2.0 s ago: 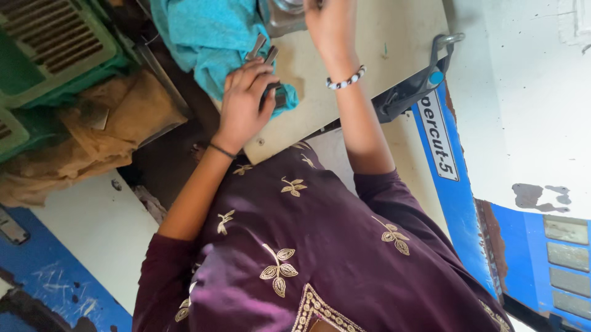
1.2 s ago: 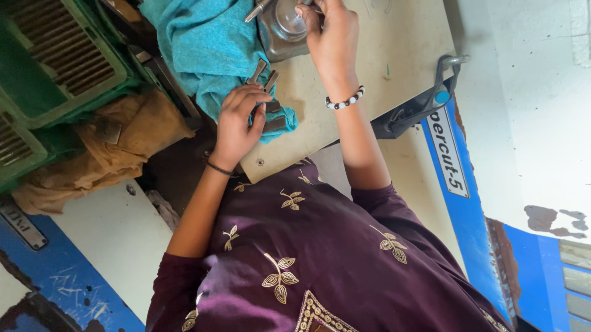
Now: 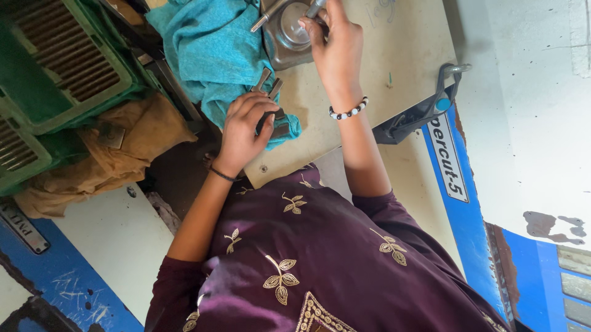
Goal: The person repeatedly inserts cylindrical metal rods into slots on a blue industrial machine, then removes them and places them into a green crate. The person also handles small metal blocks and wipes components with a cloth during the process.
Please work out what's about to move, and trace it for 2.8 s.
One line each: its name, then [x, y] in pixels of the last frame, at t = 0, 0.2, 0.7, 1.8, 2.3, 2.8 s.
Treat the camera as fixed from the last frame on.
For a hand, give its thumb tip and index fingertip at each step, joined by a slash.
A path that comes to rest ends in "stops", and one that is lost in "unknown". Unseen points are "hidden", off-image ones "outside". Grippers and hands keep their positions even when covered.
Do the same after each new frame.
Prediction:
shiny machined steel rod: [316, 7] [315, 4] [316, 3] [308, 87] [348, 79] [358, 74]
turquoise cloth: [218, 57] [218, 57] [218, 57] [242, 90] [227, 65] [235, 75]
left hand: [270, 117]/[274, 107] [270, 117]/[273, 108] [269, 117]/[273, 107] [254, 82]/[251, 73] [273, 61]/[269, 53] [290, 70]/[301, 61]
right hand: [303, 20]/[319, 8] [301, 18]/[318, 5] [301, 18]/[319, 1] [288, 89]/[294, 77] [324, 75]/[331, 66] [340, 85]/[337, 77]

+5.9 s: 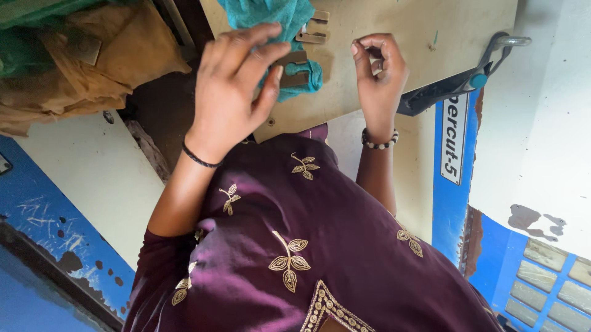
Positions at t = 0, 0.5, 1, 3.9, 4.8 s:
shiny machined steel rod: [377, 66] [363, 48] [347, 27] [330, 81] [355, 98]
small slotted metal gauge block: [313, 28] [319, 27] [322, 39] hidden hidden
dark U-shaped metal gauge block: [292, 71] [292, 71] [292, 71] [271, 95] [297, 82]
left hand: [274, 71]/[279, 48] [302, 30]/[308, 15] [318, 18]/[320, 23] [257, 81]/[267, 92] [285, 64]/[283, 68]
right hand: [357, 44]/[364, 42] outside [358, 47]/[345, 44] [337, 83]/[327, 93] [324, 102]/[328, 105]

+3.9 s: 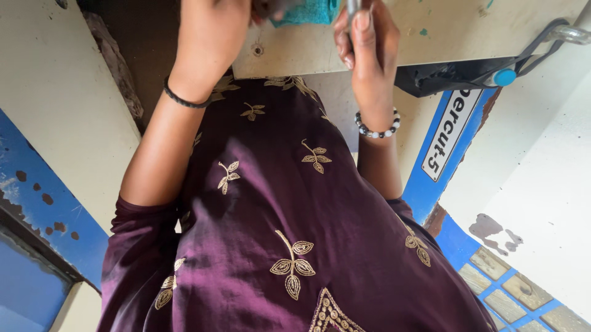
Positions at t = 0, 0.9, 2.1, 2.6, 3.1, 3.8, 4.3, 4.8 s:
shiny machined steel rod: [354, 11] [377, 48] outside outside outside outside outside outside
dark U-shaped metal gauge block: [270, 9] [308, 1] [125, 12] hidden hidden hidden hidden hidden
left hand: outside/[265, 5] outside outside outside outside outside outside outside
right hand: [363, 15]/[344, 30] [336, 42]/[340, 49] outside unknown

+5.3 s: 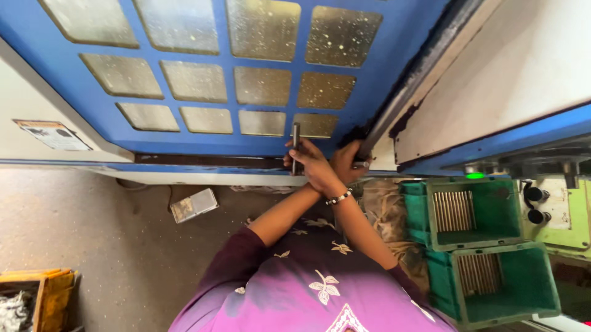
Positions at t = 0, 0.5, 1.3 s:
dark steel rod: [295, 148] [296, 165] [299, 156]
right hand: [293, 152]/[290, 148] [294, 163]/[289, 160] [297, 152]/[293, 145]

